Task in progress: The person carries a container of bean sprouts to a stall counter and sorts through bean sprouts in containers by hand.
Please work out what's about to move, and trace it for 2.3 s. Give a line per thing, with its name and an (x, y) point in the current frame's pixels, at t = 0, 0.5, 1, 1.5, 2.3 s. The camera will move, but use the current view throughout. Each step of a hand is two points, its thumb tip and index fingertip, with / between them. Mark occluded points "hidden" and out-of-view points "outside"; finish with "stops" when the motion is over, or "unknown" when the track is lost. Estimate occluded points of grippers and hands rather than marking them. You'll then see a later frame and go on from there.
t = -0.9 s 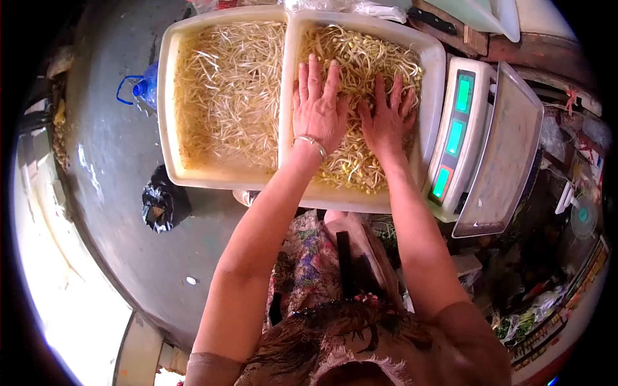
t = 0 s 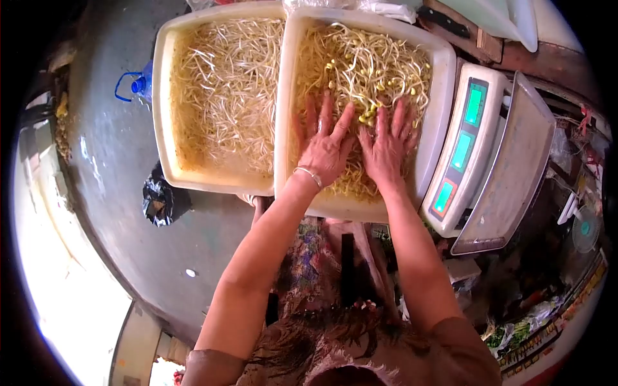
left hand: (353, 136)/(350, 102) (360, 178)/(349, 137) (356, 180)/(356, 140) (285, 213)/(275, 183) (206, 270)/(199, 263)
right hand: (361, 129)/(382, 104) (326, 70)/(345, 34) (326, 74)/(334, 44) (190, 128)/(168, 99) (208, 125)/(209, 102)

